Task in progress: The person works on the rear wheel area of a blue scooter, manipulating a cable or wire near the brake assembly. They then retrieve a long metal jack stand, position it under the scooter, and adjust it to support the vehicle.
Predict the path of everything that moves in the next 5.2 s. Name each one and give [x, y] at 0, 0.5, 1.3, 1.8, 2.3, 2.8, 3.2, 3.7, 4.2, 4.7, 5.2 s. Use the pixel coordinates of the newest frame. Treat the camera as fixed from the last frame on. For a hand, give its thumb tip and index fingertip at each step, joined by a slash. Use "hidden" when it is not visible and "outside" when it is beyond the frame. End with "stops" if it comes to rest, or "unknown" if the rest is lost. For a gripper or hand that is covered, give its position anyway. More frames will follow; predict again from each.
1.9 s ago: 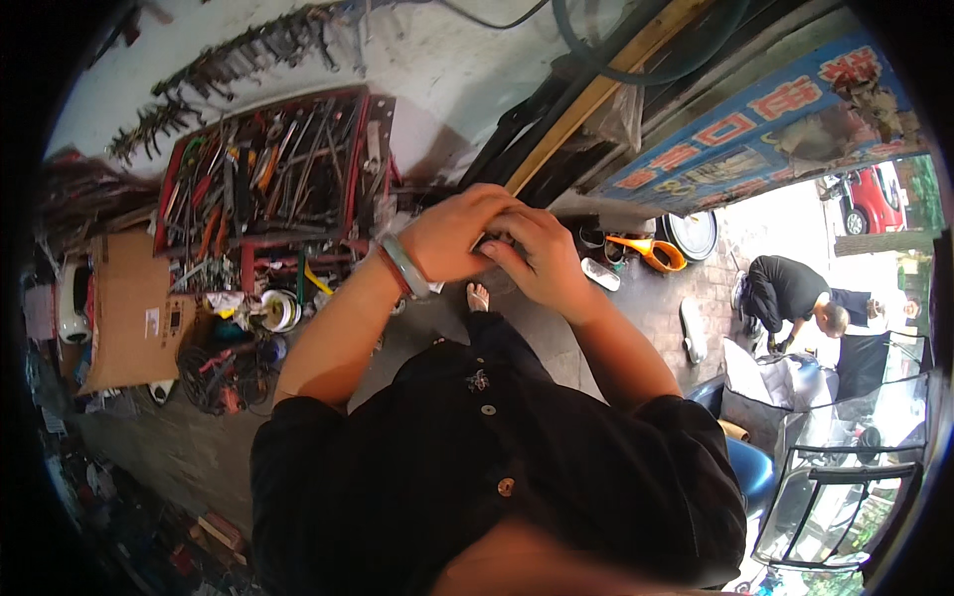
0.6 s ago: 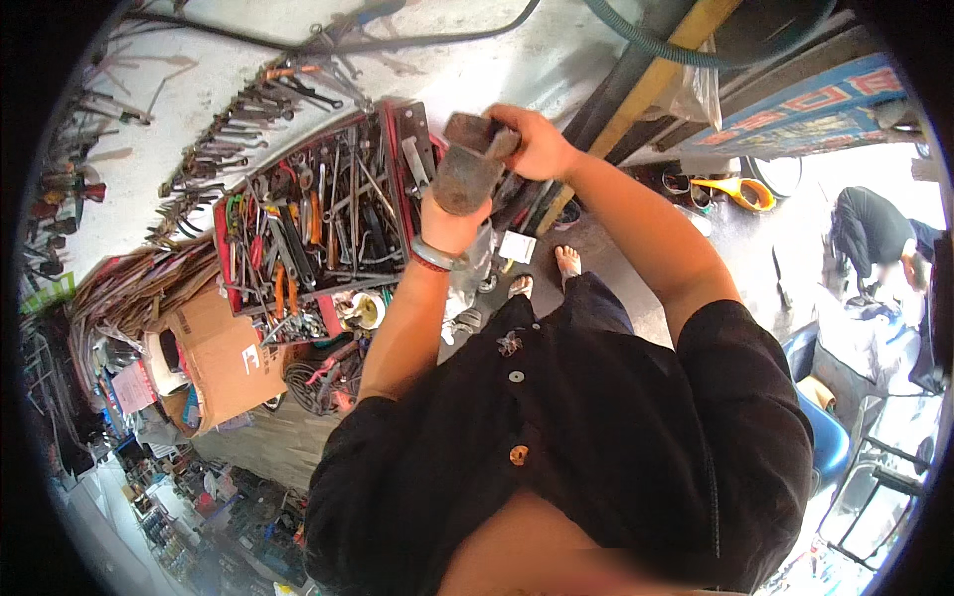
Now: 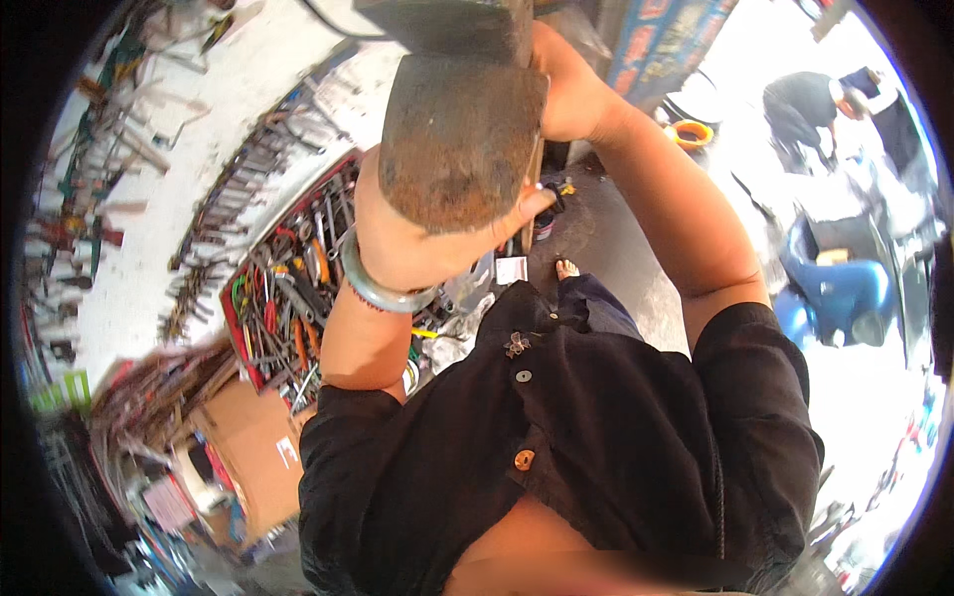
long black two-handled metal jack stand tool: [470, 104] [826, 426] [817, 523] [858, 512] [885, 480] [913, 438] hidden hidden hidden hidden [917, 209]
left hand: [533, 198]/[511, 133] [785, 452]/[801, 422] [844, 542]/[854, 537] unknown
right hand: [464, 109]/[443, 69] [786, 354]/[804, 316] [772, 478]/[797, 494] [813, 491]/[825, 501] [846, 476]/[856, 474] [885, 442]/[889, 437] [905, 405]/[910, 391] [923, 355]/[925, 338] [930, 307]/[929, 288] [932, 262]/[926, 246] [913, 215]/[912, 221]

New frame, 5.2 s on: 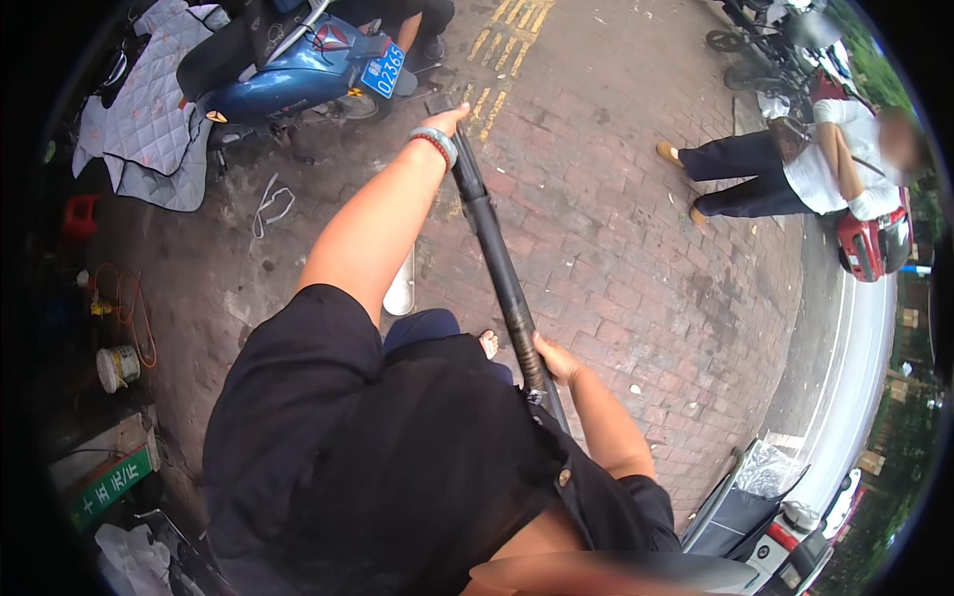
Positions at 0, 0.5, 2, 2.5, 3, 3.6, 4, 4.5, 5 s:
long black two-handled metal jack stand tool: [501, 271] [542, 202] [521, 188] [508, 179] [511, 162] [514, 143] [520, 159] [506, 148] [508, 166]
left hand: [471, 100]/[462, 119] [541, 200]/[556, 217] [536, 207]/[549, 205] [545, 204]/[542, 209] [535, 173]/[530, 179] [542, 147]/[532, 153] [572, 184]/[556, 185] [580, 181]/[567, 182] [565, 197]/[549, 198]
right hand: [531, 329]/[519, 349] [553, 200]/[550, 237] [581, 126]/[591, 141] [588, 121]/[585, 119] [575, 101]/[571, 99] [560, 90]/[556, 88] [598, 108]/[593, 113] [595, 137]/[599, 138] [596, 119]/[597, 119]

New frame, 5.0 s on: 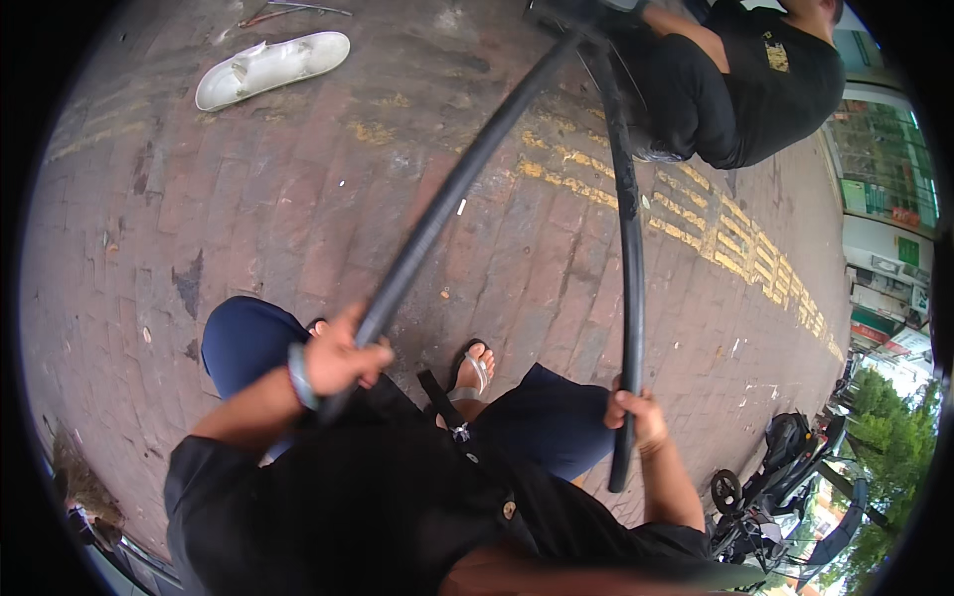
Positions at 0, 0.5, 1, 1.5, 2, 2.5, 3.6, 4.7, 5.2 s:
long black two-handled metal jack stand tool: [452, 191] [640, 283] [574, 317] [618, 303] [391, 175] [407, 183] [391, 175] [390, 190] [396, 182]
left hand: [384, 355]/[383, 311] [724, 380]/[684, 352] [598, 329]/[586, 330] [645, 252]/[634, 267] [355, 255]/[348, 242] [373, 257]/[370, 260] [386, 247]/[372, 243] [373, 283]/[361, 273] [374, 285]/[363, 274]
right hand: [620, 393]/[618, 393] [682, 370]/[600, 361] [672, 411]/[584, 372] [729, 366]/[719, 359] [623, 366]/[618, 358] [603, 301]/[594, 316] [578, 335]/[582, 334] [563, 346]/[570, 347] [562, 343]/[569, 344]

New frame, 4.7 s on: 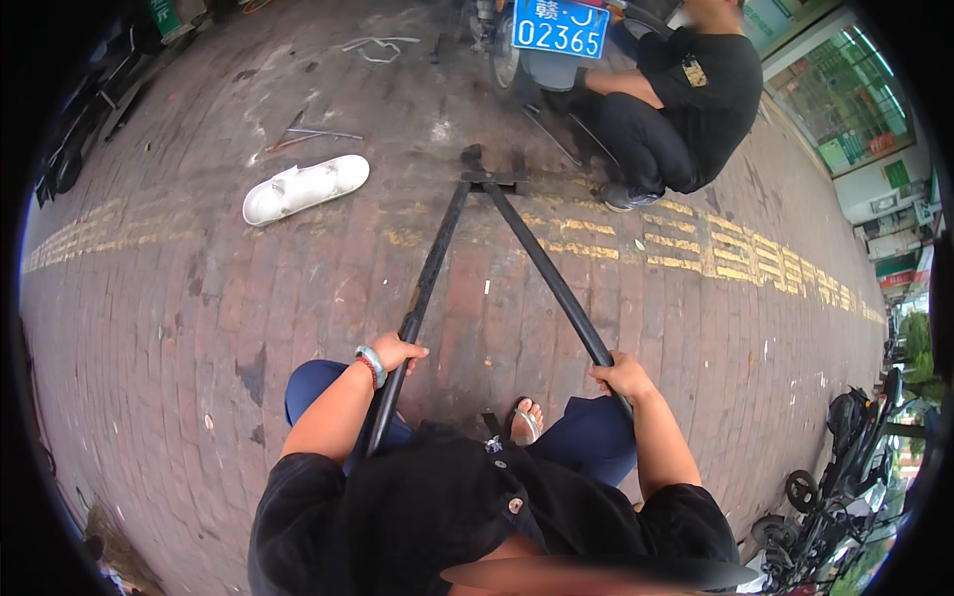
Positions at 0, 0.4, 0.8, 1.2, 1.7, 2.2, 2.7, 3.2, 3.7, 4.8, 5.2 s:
long black two-handled metal jack stand tool: [429, 276] [433, 269] [435, 266] [433, 265] [431, 275] [442, 262] [494, 243] [493, 271] [479, 274] [472, 269] [418, 279]
left hand: [426, 352]/[416, 347] [428, 353]/[417, 347] [430, 354]/[419, 348] [431, 354]/[421, 349] [432, 349]/[418, 345] [446, 327]/[431, 317] [518, 289]/[499, 288] [513, 338]/[483, 295] [486, 365]/[462, 329] [475, 369]/[450, 330] [384, 410]/[380, 365]
right hand: [591, 373]/[598, 373] [590, 371]/[597, 372] [590, 372]/[597, 371] [591, 372]/[599, 372] [598, 376]/[603, 374] [643, 355]/[643, 349] [678, 297]/[678, 294] [701, 368]/[673, 348] [640, 397]/[636, 393] [624, 413]/[623, 408] [682, 423]/[678, 416]

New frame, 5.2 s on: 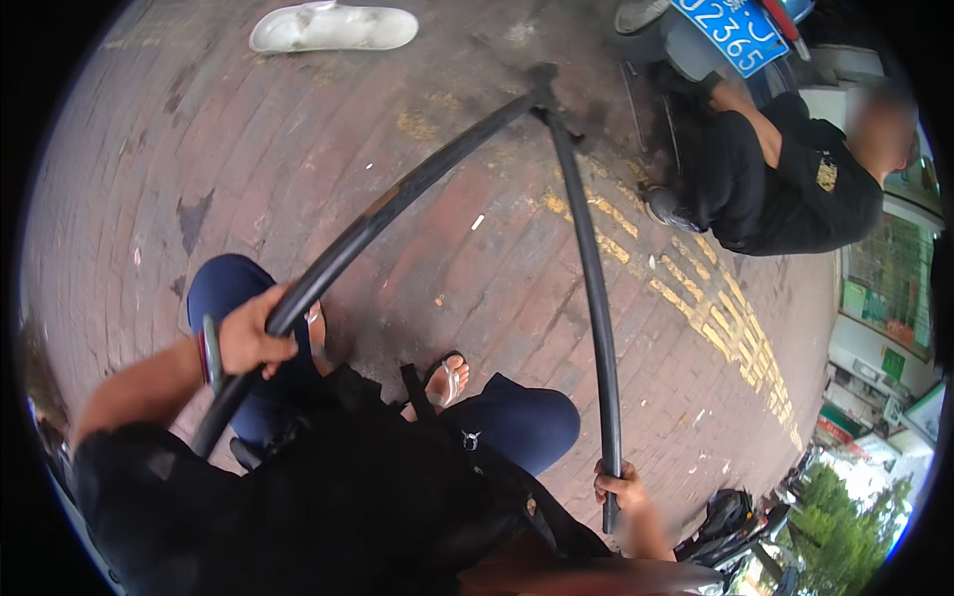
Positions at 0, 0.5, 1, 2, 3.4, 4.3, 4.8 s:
long black two-handled metal jack stand tool: [402, 194] [365, 156] hidden hidden hidden hidden hidden
left hand: [294, 351]/[311, 285] [287, 369]/[325, 236] unknown
right hand: [598, 481]/[598, 470] [693, 514]/[668, 471] unknown

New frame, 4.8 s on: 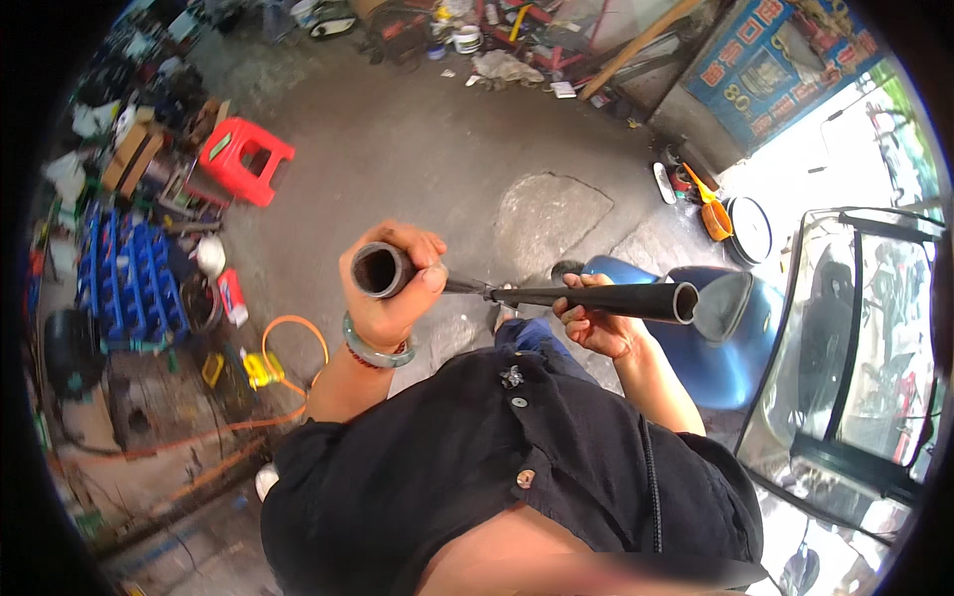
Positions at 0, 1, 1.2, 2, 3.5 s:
long black two-handled metal jack stand tool: [499, 294] outside outside outside outside
left hand: [435, 273]/[419, 265] outside outside outside outside
right hand: [586, 275]/[573, 282] outside outside outside [654, 49]/[652, 59]

